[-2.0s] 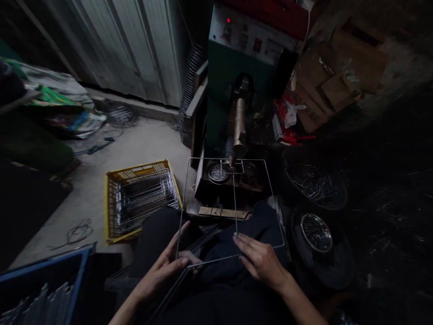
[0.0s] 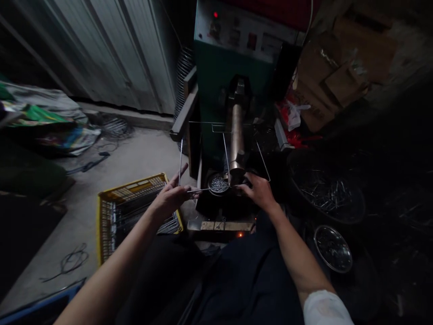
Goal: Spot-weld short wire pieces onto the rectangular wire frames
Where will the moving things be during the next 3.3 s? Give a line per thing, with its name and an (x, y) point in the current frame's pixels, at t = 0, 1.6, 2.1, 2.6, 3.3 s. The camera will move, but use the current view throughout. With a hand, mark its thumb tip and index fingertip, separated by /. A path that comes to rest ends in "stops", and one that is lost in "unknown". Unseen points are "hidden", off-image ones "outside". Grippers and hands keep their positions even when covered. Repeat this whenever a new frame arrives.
rectangular wire frame: (222, 155) hidden hidden (231, 217) hidden
small metal pin: hidden hidden hidden (300, 219) (234, 199)
right hand: (239, 187)/(239, 176) (321, 243)/(318, 246) (325, 244)/(324, 243) (299, 218)/(296, 220) (232, 199)/(236, 201)

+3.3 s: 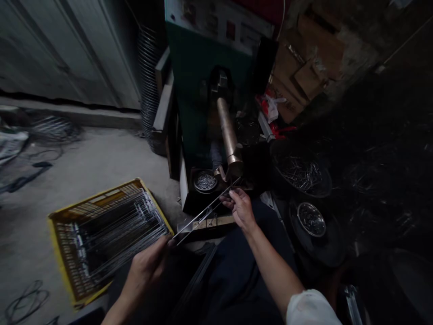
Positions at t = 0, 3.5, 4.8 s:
rectangular wire frame: hidden (219, 200) (224, 192)
small metal pin: hidden (292, 198) (229, 199)
right hand: (229, 191)/(232, 193) (291, 196)/(288, 193) (228, 196)/(227, 200)

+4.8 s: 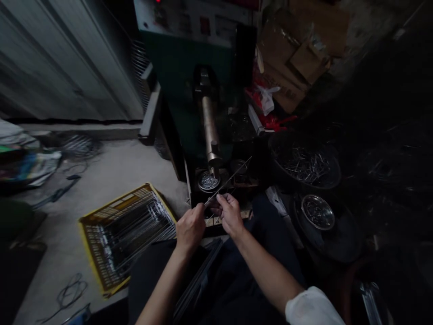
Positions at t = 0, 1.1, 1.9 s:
rectangular wire frame: (216, 190) (211, 181) (218, 174)
small metal pin: (219, 196) (214, 181) hidden
left hand: (198, 211)/(202, 214) (197, 200)/(203, 201) (205, 189)/(210, 191)
right hand: (216, 194)/(218, 197) (213, 182)/(215, 184) (221, 176)/(220, 182)

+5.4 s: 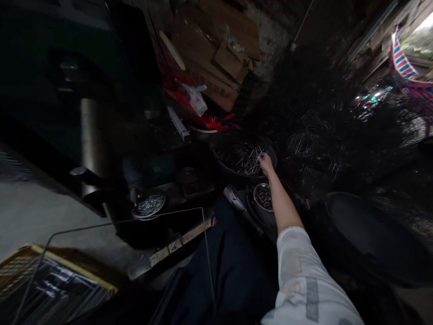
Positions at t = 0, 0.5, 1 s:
U-shaped wire piece: hidden (249, 206) (256, 268)
right hand: (257, 156)/(257, 155) (250, 224)/(251, 214) (245, 260)/(245, 243)

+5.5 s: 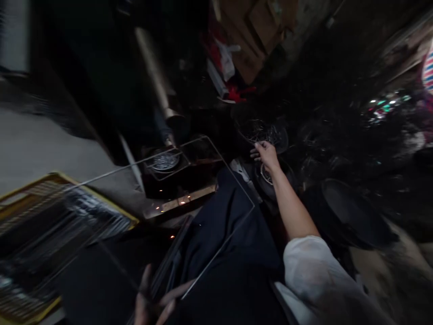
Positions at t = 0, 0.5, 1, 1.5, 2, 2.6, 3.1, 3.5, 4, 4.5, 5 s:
rectangular wire frame: hidden hidden (193, 211) (196, 213) (191, 205) (195, 199) (194, 191) (190, 188) (164, 142) (154, 120) (153, 116)
straight wire rod: hidden hidden hidden (264, 178) (207, 208) (203, 194) (201, 188) (200, 187) (174, 143) (160, 122) (158, 116)
U-shaped wire piece: hidden hidden (172, 166) (172, 164) (168, 156) (178, 151) (176, 143) (174, 140) (146, 98) (134, 79) (133, 71)

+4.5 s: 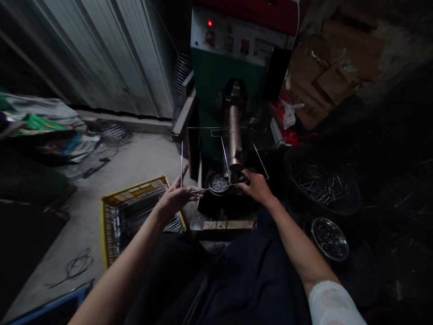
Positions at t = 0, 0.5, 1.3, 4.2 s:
rectangular wire frame: (222, 158) (222, 156) (220, 227) hidden
straight wire rod: (225, 160) (225, 156) (230, 233) hidden
U-shaped wire piece: (220, 133) (221, 129) (224, 182) hidden
left hand: (192, 190)/(187, 169) (192, 186)/(186, 166) (173, 303)/(174, 253) unknown
right hand: (238, 184)/(237, 170) (241, 182)/(244, 169) (271, 254)/(271, 252) (317, 233)/(319, 233)

